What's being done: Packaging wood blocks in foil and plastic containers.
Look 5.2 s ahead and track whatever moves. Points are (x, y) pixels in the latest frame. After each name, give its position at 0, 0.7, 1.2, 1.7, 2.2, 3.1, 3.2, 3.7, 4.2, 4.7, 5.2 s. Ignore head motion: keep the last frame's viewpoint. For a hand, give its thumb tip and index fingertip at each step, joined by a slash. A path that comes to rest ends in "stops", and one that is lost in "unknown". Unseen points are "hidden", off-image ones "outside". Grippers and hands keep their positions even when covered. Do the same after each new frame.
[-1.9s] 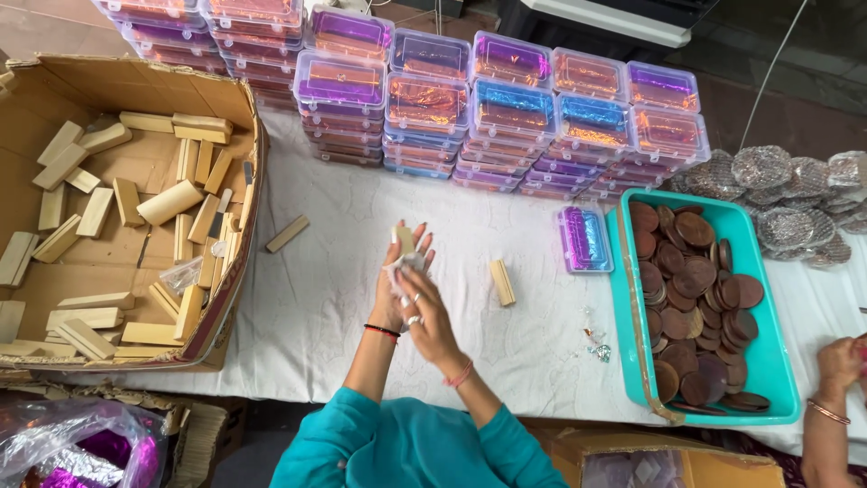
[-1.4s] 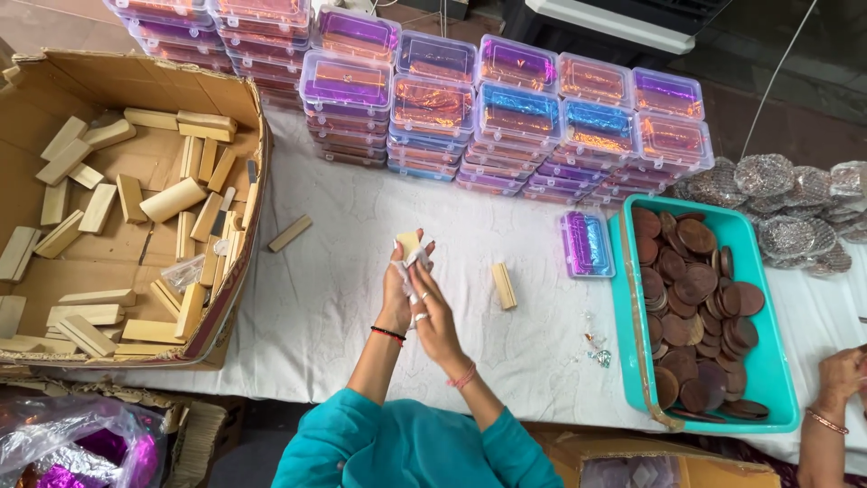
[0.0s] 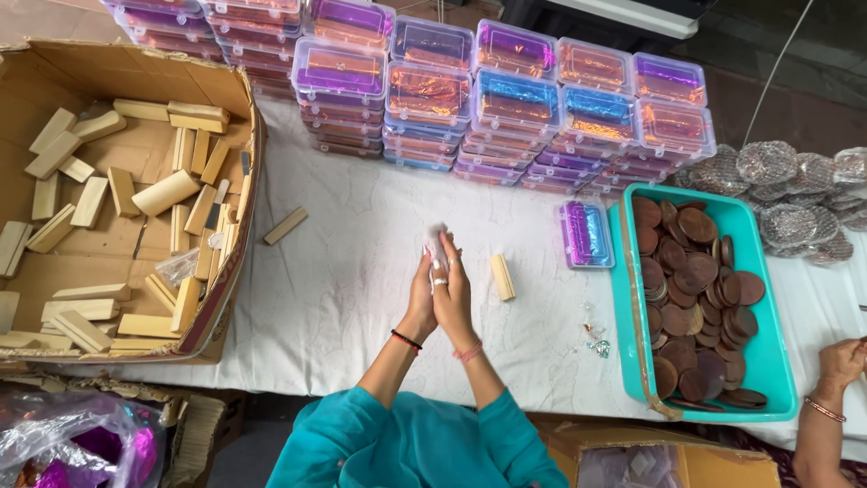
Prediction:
white wiping cloth: (436, 247) (419, 266) (405, 262) (429, 236) (439, 224) (404, 266) (399, 285) (414, 256) (428, 299) (488, 280) (442, 239)
pale wood block: (414, 253) (414, 248) (399, 253) (420, 257) (442, 261) (396, 248) (389, 254) (408, 249) (416, 259) (470, 258) (471, 258)
pale wood block: (284, 225) (284, 225) (284, 225) (284, 225) (284, 225) (284, 225) (284, 225) (284, 225) (284, 225) (298, 212) (418, 229)
left hand: (425, 253)/(445, 242) (400, 246)/(419, 230) (398, 252)/(413, 238) (421, 256)/(436, 249) (435, 255)/(437, 236) (388, 245)/(401, 229) (379, 243)/(387, 227) (406, 254)/(418, 240) (387, 251)/(378, 233) (289, 233)/(284, 207) (398, 236)/(416, 212)
right hand: (445, 265)/(444, 237) (430, 287)/(422, 261) (412, 291)/(409, 265) (425, 265)/(427, 240) (452, 233)/(449, 213) (409, 289)/(400, 263) (414, 307)/(401, 289) (420, 270)/(418, 239) (435, 276)/(434, 265) (478, 275)/(489, 283) (442, 266)/(444, 235)

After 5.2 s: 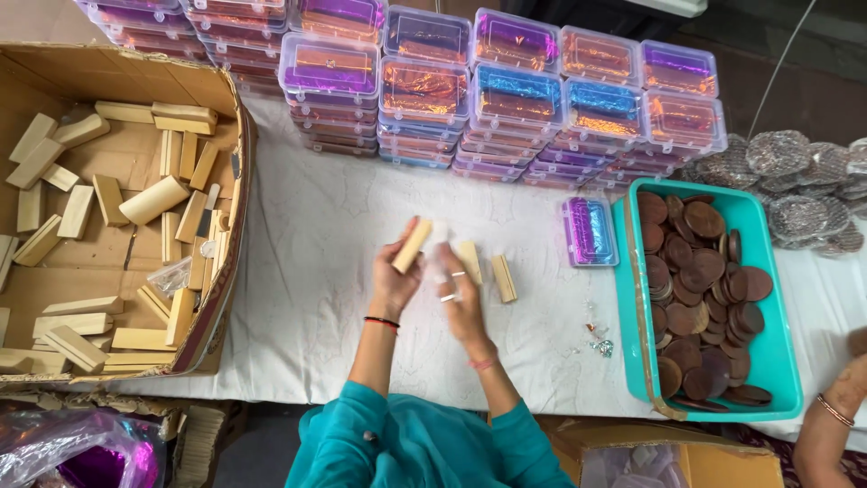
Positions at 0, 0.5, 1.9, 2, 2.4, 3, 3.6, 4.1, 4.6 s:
white wiping cloth: (439, 251) (399, 276) (423, 269) (437, 253) (449, 286) (403, 285) (409, 277) (411, 285) (403, 283)
pale wood block: (412, 245) (413, 253) (422, 283) (428, 281) (418, 263) (404, 253) (407, 252) (405, 255) (401, 258)
left hand: (394, 244)/(412, 217) (374, 247)/(417, 232) (403, 247)/(432, 230) (413, 246)/(443, 239) (410, 248)/(417, 226) (393, 253)/(398, 231) (399, 247)/(398, 224) (398, 251)/(390, 221) (385, 251)/(392, 225)
right hand: (439, 279)/(441, 246) (408, 313)/(386, 284) (426, 283)/(414, 253) (448, 260)/(442, 224) (458, 288)/(452, 272) (419, 310)/(411, 275) (416, 296)/(416, 263) (423, 304)/(424, 267) (414, 299)/(414, 263)

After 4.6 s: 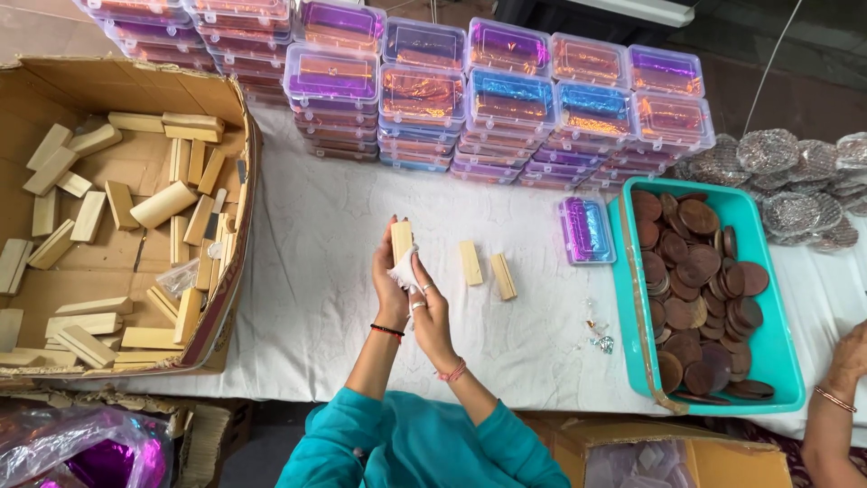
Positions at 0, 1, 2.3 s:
white wiping cloth: (405, 272) (434, 241) (492, 309)
pale wood block: (402, 244) (427, 260) (421, 285)
left hand: (387, 243)/(394, 218) (421, 248)/(428, 227) (418, 259)/(426, 260)
right hand: (415, 287)/(415, 254) (436, 257)/(439, 232) (513, 275)/(503, 288)

